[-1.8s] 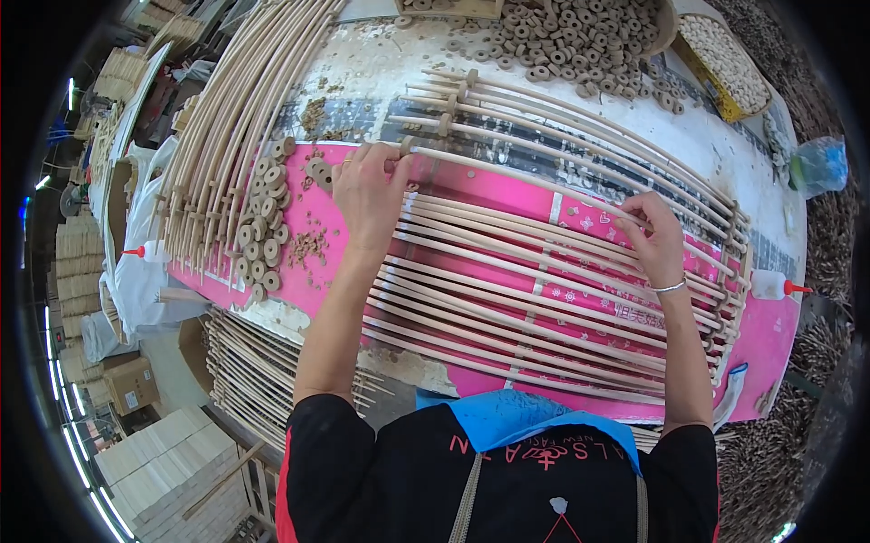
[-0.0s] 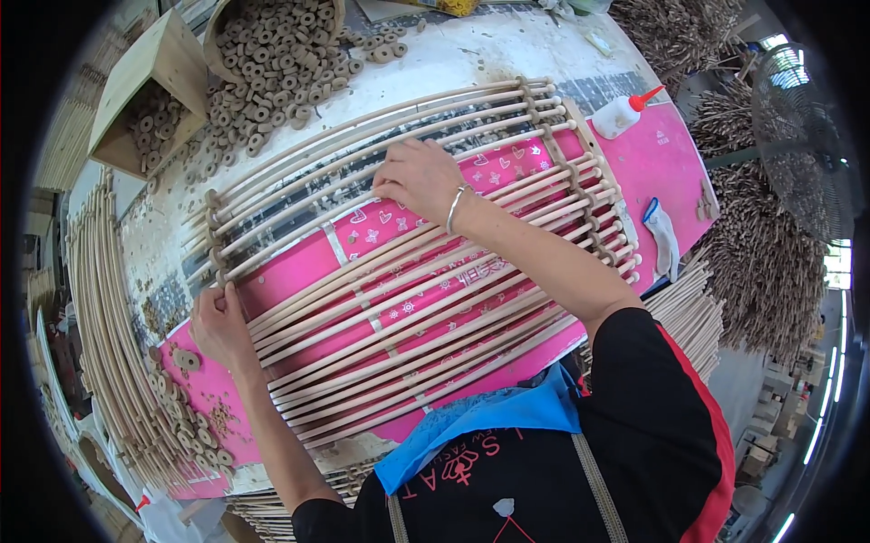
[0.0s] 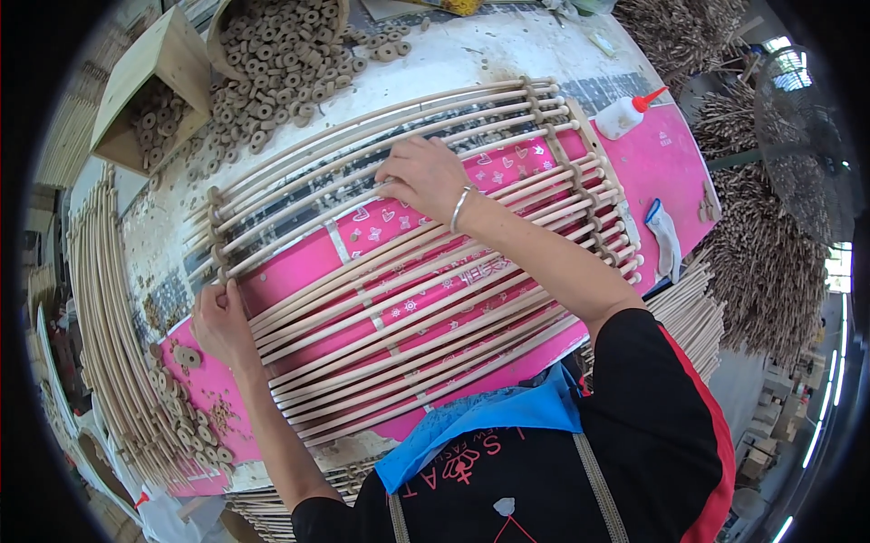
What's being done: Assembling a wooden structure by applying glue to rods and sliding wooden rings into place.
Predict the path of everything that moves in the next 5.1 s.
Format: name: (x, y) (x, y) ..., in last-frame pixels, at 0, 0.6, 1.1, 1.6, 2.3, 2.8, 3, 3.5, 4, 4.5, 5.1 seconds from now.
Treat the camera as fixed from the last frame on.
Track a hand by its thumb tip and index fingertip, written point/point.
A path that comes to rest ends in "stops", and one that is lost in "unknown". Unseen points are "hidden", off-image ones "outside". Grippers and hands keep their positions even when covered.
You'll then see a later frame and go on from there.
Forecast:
long pointed wooden rod: (360, 198) (333, 208) stops
long pointed wooden rod: (381, 248) (381, 248) (377, 244) (370, 230) (361, 228) (357, 228) (351, 232) (342, 229) (340, 225) (347, 227) (345, 231)
brown wooden ring: (192, 358) (192, 358) (192, 358) (181, 356) (192, 335) (188, 330) (196, 326) (219, 306) (229, 298) (234, 292) (229, 302)
left hand: (230, 285)/(225, 300) (184, 345)/(176, 342) (191, 360)/(180, 345) (200, 368)/(187, 347) (187, 338)/(189, 321) (183, 335)/(186, 316) (189, 328)/(183, 310) (214, 304)/(179, 303) (221, 298)/(190, 288) (238, 311)/(224, 288) (234, 317)/(217, 292)
right hand: (380, 194)/(384, 184) (424, 209)/(423, 195) (428, 218)/(430, 212) (426, 211)/(425, 208) (426, 204)/(425, 202) (426, 205)/(425, 200) (426, 204)/(424, 199) (416, 201)/(417, 191) (411, 195)/(413, 188) (399, 205)/(402, 194) (392, 207)/(396, 193)

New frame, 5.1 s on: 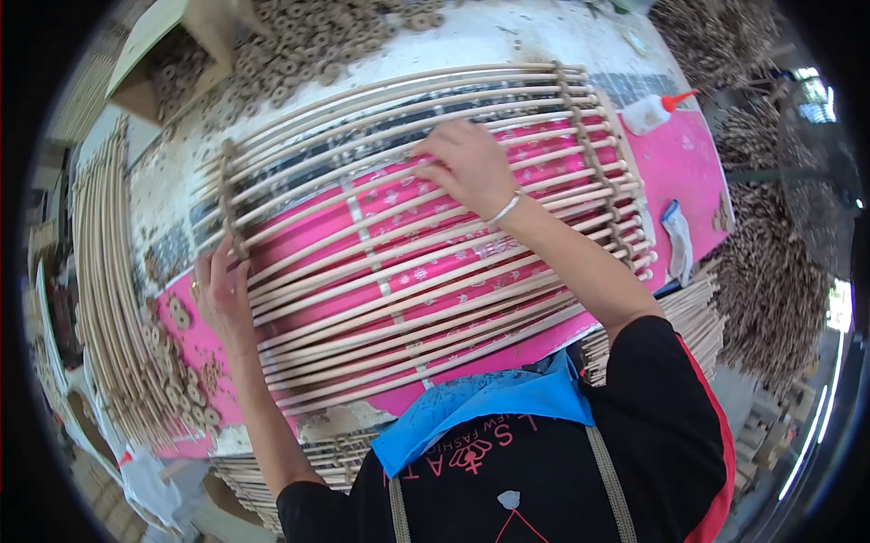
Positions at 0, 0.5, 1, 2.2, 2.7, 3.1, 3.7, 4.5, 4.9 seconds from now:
long pointed wooden rod: (377, 219) (380, 217) (375, 201) (371, 207) (369, 205) (370, 207) (372, 209) (385, 206) (367, 190)
brown wooden ring: (181, 319) (181, 319) (181, 316) (214, 280) (226, 271) (237, 265) (243, 264) (254, 258) (233, 262)
left hand: (242, 263)/(228, 235) (184, 320)/(171, 309) (200, 308)/(182, 291) (223, 275)/(209, 254) (221, 269)/(208, 244) (228, 265)/(203, 242) (250, 276)/(235, 253) (251, 274)/(240, 252) (208, 283)/(185, 262)
right hand: (421, 168)/(427, 155) (455, 191)/(454, 182) (456, 186)/(455, 177) (454, 186)/(451, 177) (453, 182)/(452, 176) (447, 185)/(451, 180) (447, 189)/(448, 181) (438, 192)/(442, 182) (452, 164)/(451, 154)

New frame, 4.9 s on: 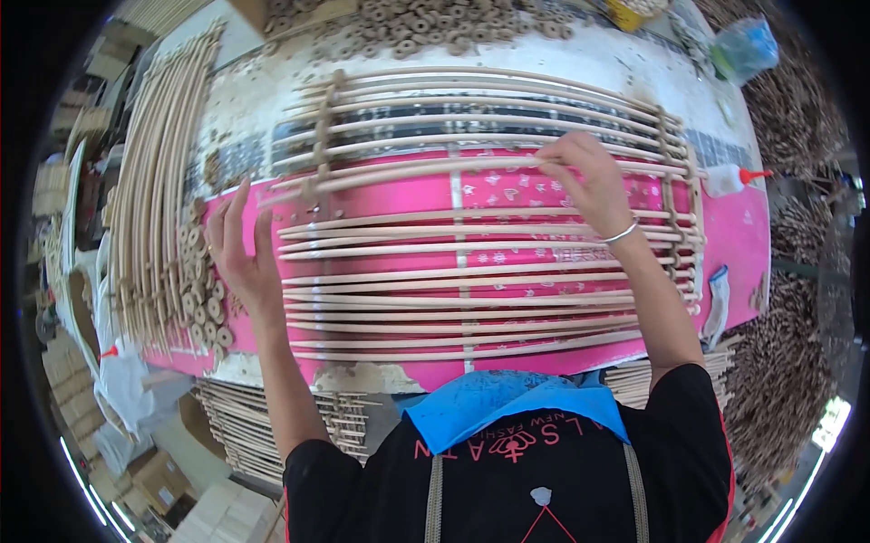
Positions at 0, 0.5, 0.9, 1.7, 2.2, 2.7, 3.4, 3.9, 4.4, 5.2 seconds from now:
long pointed wooden rod: (459, 166) (456, 120) (449, 119) (451, 120) (451, 120) (451, 120) (451, 120) (451, 120) hidden hidden
long pointed wooden rod: (459, 213) (459, 213) (459, 213) (460, 193) (459, 197) (456, 193) (455, 192) (457, 192) (452, 101) (456, 107)
brown wooden ring: (310, 191) (340, 134) stops
brown wooden ring: (224, 218) (224, 218) (224, 218) (257, 216) (284, 210) (301, 204) (316, 206) (321, 204) (330, 108) (354, 109)
left hand: (267, 209)/(249, 180) (218, 245)/(206, 226) (218, 233)/(205, 216) (250, 222)/(250, 207) (269, 217)/(257, 194) (291, 210)/(247, 189) (312, 220)/(304, 190) (317, 220)/(310, 192) (247, 218)/(235, 195) (202, 218)/(186, 203)
right hand: (545, 165)/(546, 156) (552, 127)/(551, 118) (552, 127)/(553, 118) (522, 203)/(525, 193) (519, 203)/(522, 193) (515, 197)/(519, 190) (511, 194)/(517, 188) (511, 196)/(517, 189) (544, 120)/(547, 112) (543, 118)/(542, 107)

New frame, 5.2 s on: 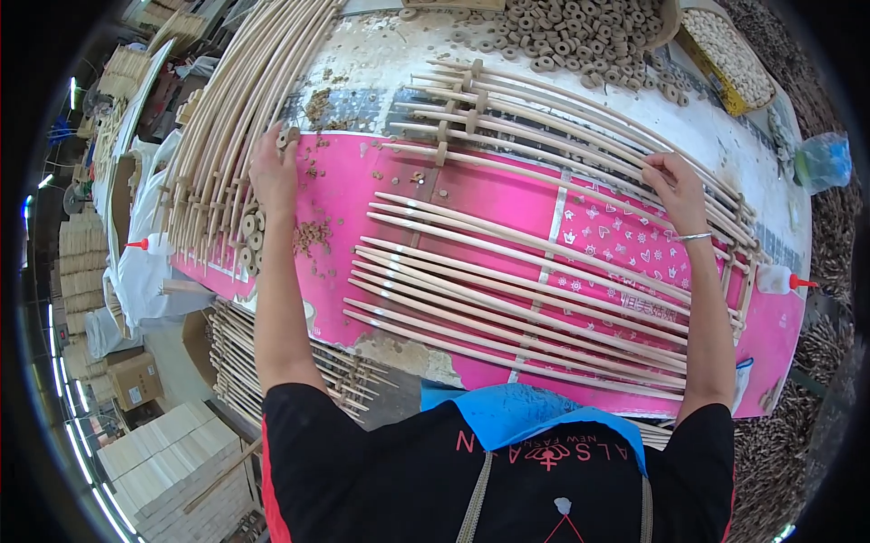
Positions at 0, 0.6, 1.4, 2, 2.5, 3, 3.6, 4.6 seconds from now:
long pointed wooden rod: (552, 247) (553, 246) (553, 231) (557, 214) (554, 212) (558, 214) (556, 207) (570, 164)
brown wooden ring: (285, 138) (335, 146) (367, 172) (408, 172) (418, 174) (395, 169) (390, 167) (452, 128)
left hand: (292, 146)/(280, 126) (332, 151)/(328, 137) (366, 180)/(362, 163) (411, 184)/(407, 161) (423, 185)/(420, 165) (415, 180)/(416, 160) (410, 180)/(412, 159) (394, 184)/(388, 159)
right hand: (646, 172)/(647, 162) (593, 267)/(599, 253) (601, 259)/(606, 250) (603, 238)/(610, 229) (598, 230)/(602, 227) (596, 232)/(609, 225) (589, 220)/(596, 216) (646, 207)/(650, 202)

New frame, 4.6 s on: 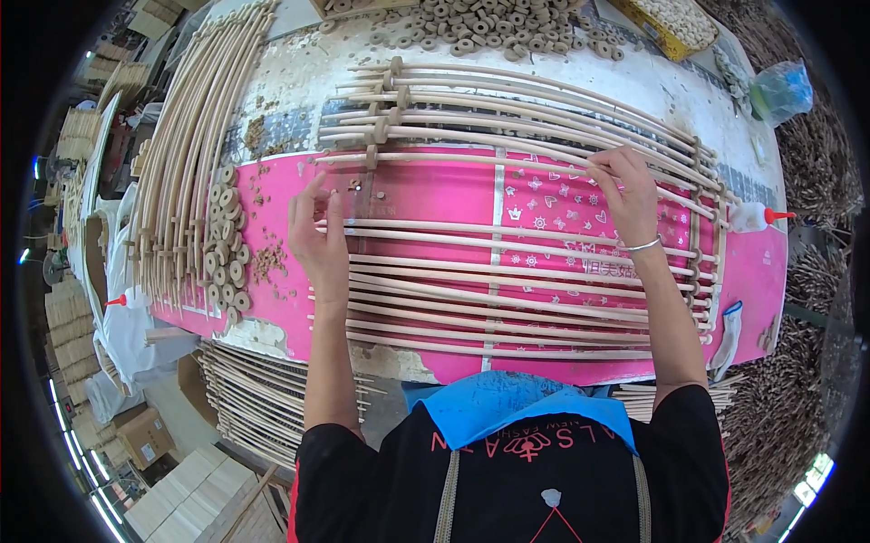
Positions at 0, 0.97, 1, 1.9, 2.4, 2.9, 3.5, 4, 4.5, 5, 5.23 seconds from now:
long pointed wooden rod: (498, 229) (499, 228) (501, 228) (501, 204) (501, 200) (500, 199) (500, 200) (502, 201) (500, 199) (500, 192) (505, 155)
brown wooden ring: (381, 130) (392, 150) (392, 150) (392, 150) (392, 150) (392, 150) (392, 150) (392, 150) (392, 150) (392, 150) hidden
brown wooden ring: hidden (233, 203) (235, 201) (312, 193) (338, 191) (344, 190) (352, 195) (357, 196) (360, 195) (352, 185) (392, 152)
left hand: (334, 197)/(323, 174) (231, 197)/(226, 187) (233, 195)/(227, 185) (308, 194)/(301, 171) (338, 194)/(290, 172) (317, 203)/(300, 173) (348, 210)/(347, 179) (351, 212)/(352, 182) (355, 210)/(355, 180) (349, 204)/(341, 167) (326, 190)/(298, 154)
right hand: (593, 169)/(596, 163) (555, 228)/(559, 218) (552, 233)/(556, 222) (552, 221)/(556, 212) (555, 214)/(559, 204) (538, 209)/(547, 203) (542, 208)/(545, 201) (554, 212)/(562, 205) (555, 209)/(561, 201) (567, 205)/(577, 197) (602, 163)/(607, 157)

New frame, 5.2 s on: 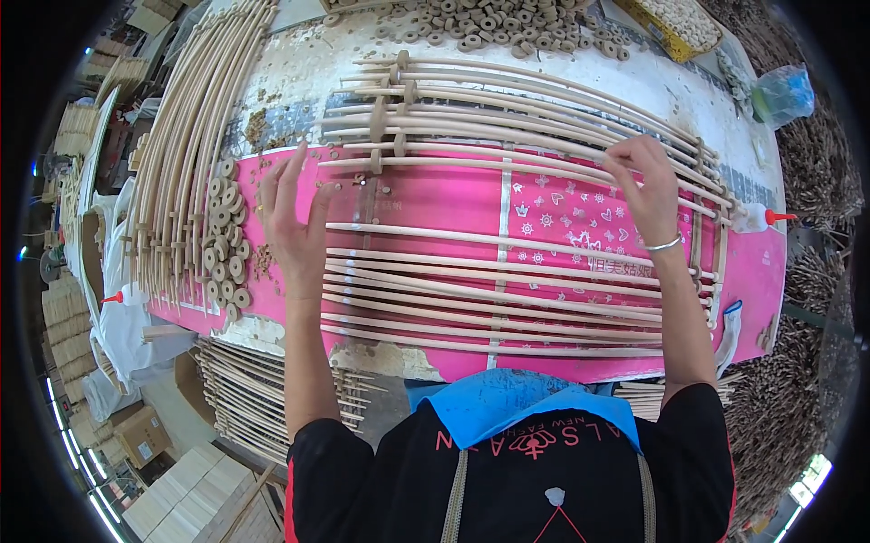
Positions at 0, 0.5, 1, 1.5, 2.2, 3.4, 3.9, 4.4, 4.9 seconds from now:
long pointed wooden rod: (504, 240) (504, 240) (504, 240) (506, 239) (504, 215) (507, 201) (505, 199) (507, 182) (512, 154)
brown wooden ring: (400, 145) (402, 115) (409, 117) hidden hidden hidden hidden hidden hidden
brown wooden ring: hidden hidden hidden (228, 185) (319, 196) (359, 194) (364, 191) (355, 172) (401, 143)
left hand: (332, 182)/(304, 145) (314, 202)/(298, 175) (235, 208)/(217, 193) (242, 185)/(234, 172) (307, 197)/(301, 174) (359, 206)/(355, 172) (366, 204)/(362, 175) (352, 196)/(329, 152) (335, 198)/(314, 164)
right hand: (610, 161)/(615, 155) (616, 144)/(622, 139) (628, 154)/(632, 141) (563, 248)/(566, 235) (561, 232)/(565, 222) (558, 210)/(563, 206) (556, 210)/(565, 198) (578, 199)/(584, 189) (613, 166)/(618, 159)

